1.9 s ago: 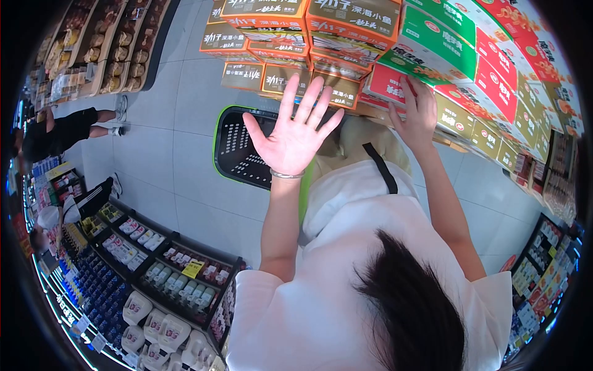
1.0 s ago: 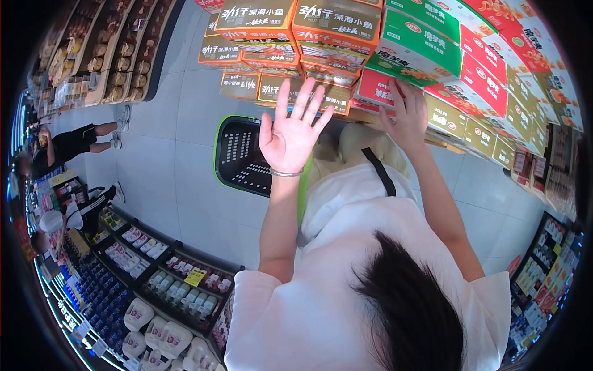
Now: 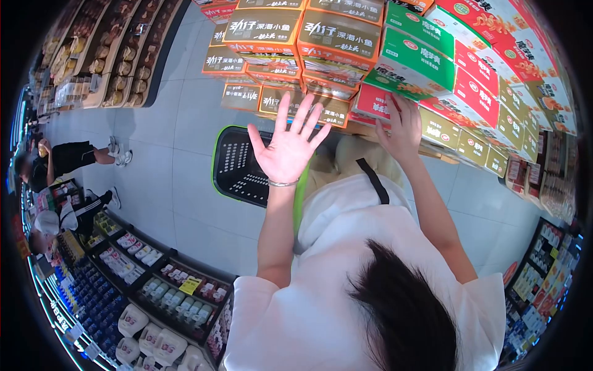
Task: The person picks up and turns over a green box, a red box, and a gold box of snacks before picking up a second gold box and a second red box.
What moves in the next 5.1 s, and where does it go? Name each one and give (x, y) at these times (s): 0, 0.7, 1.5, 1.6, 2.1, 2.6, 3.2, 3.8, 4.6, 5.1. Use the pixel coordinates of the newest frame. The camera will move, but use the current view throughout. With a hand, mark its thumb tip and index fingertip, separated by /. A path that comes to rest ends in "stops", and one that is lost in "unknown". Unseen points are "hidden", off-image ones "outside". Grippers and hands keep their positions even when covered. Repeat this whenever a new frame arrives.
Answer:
gold and white konjac snack box: (410, 121) (410, 121) (410, 121) (410, 121) (429, 133) (431, 163) (369, 145) (324, 141) (225, 148) (235, 142)
left hand: (248, 125)/(285, 93) (281, 129)/(285, 139) (288, 119)/(320, 110) (289, 118)/(323, 111) (289, 123)/(331, 114) (324, 134)/(345, 115) (364, 174)/(358, 125) (293, 142)/(305, 124) (256, 137)/(276, 123) (267, 131)/(290, 114)
right hand: (382, 120)/(390, 97) (383, 120)/(391, 97) (419, 137)/(439, 115) (423, 136)/(446, 113) (426, 142)/(439, 119) (439, 178)/(459, 150) (376, 161)/(388, 120) (443, 103)/(400, 92) unknown

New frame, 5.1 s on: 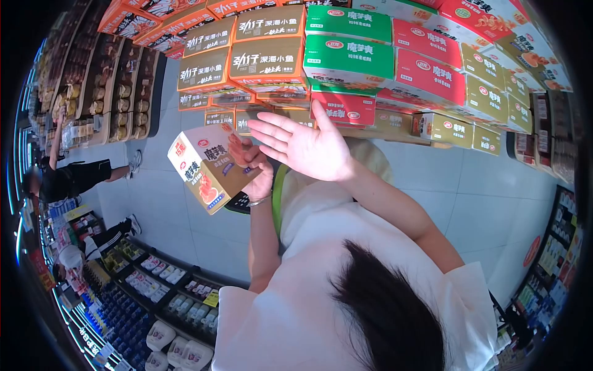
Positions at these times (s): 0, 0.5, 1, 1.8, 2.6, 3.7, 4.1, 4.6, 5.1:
gold and white konjac snack box: (215, 167) (236, 144) (257, 134) (275, 135) (311, 157) (393, 139) (392, 135) (391, 132) (396, 117)
left hand: (229, 158)/(243, 140) (224, 156)/(240, 133) (232, 152)/(248, 134) (242, 157)/(257, 141) (295, 186)/(283, 143) (287, 160)/(287, 146) stops

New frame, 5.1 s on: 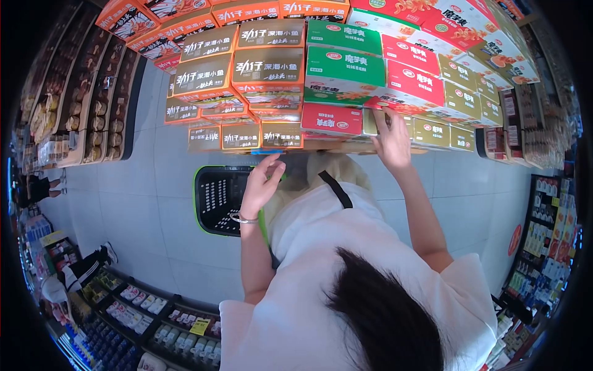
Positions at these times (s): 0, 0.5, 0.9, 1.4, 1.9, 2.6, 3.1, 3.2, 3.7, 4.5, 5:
black shopping basket with green handle: (232, 201) (232, 201) (232, 201) (232, 201) (232, 201) (232, 201) (232, 201) (241, 215) (252, 238) (248, 240) (251, 265)
left hand: (283, 166)/(279, 155) (281, 164)/(277, 154) (275, 162)/(272, 153) (276, 162)/(272, 153) (278, 159)/(274, 151) (280, 171)/(282, 154) (301, 194)/(286, 183) (321, 209)/(291, 198) (369, 242)/(356, 249) (358, 261)/(353, 261) (346, 269)/(339, 271)
right hand: (376, 139)/(378, 109) (339, 138)/(332, 110) (340, 133)/(330, 108) (352, 141)/(355, 109) (362, 138)/(366, 113) (362, 138)/(365, 114) (362, 166)/(357, 143) (357, 180)/(344, 163) (365, 236)/(356, 235) (363, 233)/(355, 228) (350, 255)/(345, 247)

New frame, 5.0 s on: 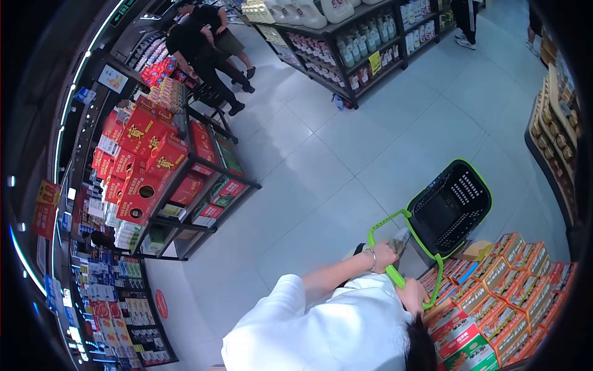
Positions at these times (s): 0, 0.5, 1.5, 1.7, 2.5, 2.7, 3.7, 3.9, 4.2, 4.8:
black shopping basket with green handle: (448, 210) (461, 196) (478, 148) (482, 143) (523, 144) (527, 145) (533, 146) (534, 158) (541, 175) (542, 187)
left hand: (384, 267)/(388, 261) (387, 246)/(389, 243) (422, 196)/(425, 195) (430, 195)/(432, 193) (468, 206)/(467, 203) (472, 203)/(471, 202) (495, 169)/(493, 172) (500, 187)/(503, 191) (509, 220)/(510, 217) (509, 229)/(513, 226)
right hand: (397, 285)/(403, 285) (403, 266)/(406, 266) (437, 209)/(441, 213) (444, 210)/(448, 214) (484, 214)/(484, 221) (484, 216)/(485, 220) (505, 188)/(509, 186) (505, 198)/(512, 193) (533, 233)/(545, 235) (541, 256)/(551, 259)

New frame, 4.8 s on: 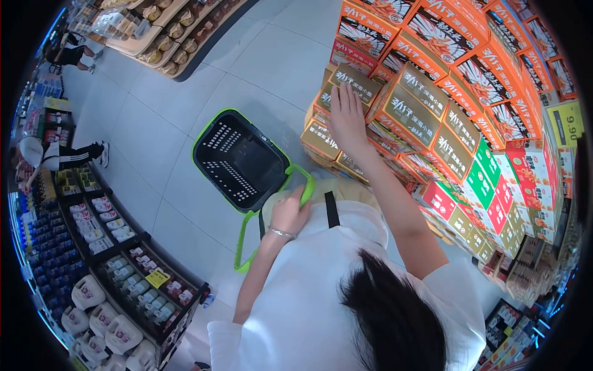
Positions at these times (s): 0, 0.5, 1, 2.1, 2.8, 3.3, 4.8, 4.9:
orange and gold fish snack twin-pack: (347, 95) (347, 95) (347, 95) (337, 97) (320, 132) (311, 144) (307, 180) (309, 179)
left hand: (311, 203)/(303, 189) (314, 199)/(307, 183) (317, 200)/(311, 184) (314, 195)/(309, 180) (323, 167)/(289, 129) (320, 177)/(284, 139) (283, 198)/(278, 182) (283, 199)/(281, 185)
right hand: (333, 114)/(337, 89) (330, 118)/(333, 91) (346, 127)/(348, 90) (327, 116)/(313, 95) (318, 155)/(297, 141) (317, 174)/(288, 151) (324, 171)/(319, 150) (325, 170)/(318, 150)

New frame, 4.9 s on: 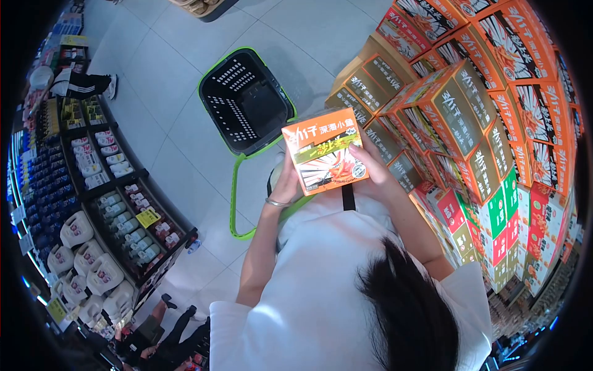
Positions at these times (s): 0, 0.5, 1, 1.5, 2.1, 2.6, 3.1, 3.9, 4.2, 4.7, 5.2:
orange and gold fish snack twin-pack: (325, 150) (328, 149) (329, 149) (335, 148) (336, 149) (338, 151) (332, 152) (342, 157) (341, 150) (347, 150) (320, 146)
left hand: (292, 165)/(292, 148) (298, 169)/(290, 143) (298, 167)/(289, 141) (303, 165)/(294, 139) (301, 163)/(294, 139) (297, 162)/(291, 137) (283, 153)/(295, 146) (308, 166)/(284, 133) (312, 166)/(289, 130) (301, 151)/(305, 144) (275, 144)/(299, 138)
right hand: (349, 147)/(345, 122) (351, 144)/(346, 123) (354, 142)/(348, 122) (373, 132)/(351, 131) (378, 134)/(349, 134) (370, 145)/(357, 131) (367, 148)/(357, 131) (389, 146)/(365, 142) (395, 142)/(368, 137) (398, 147)/(368, 137) (348, 197)/(358, 126)

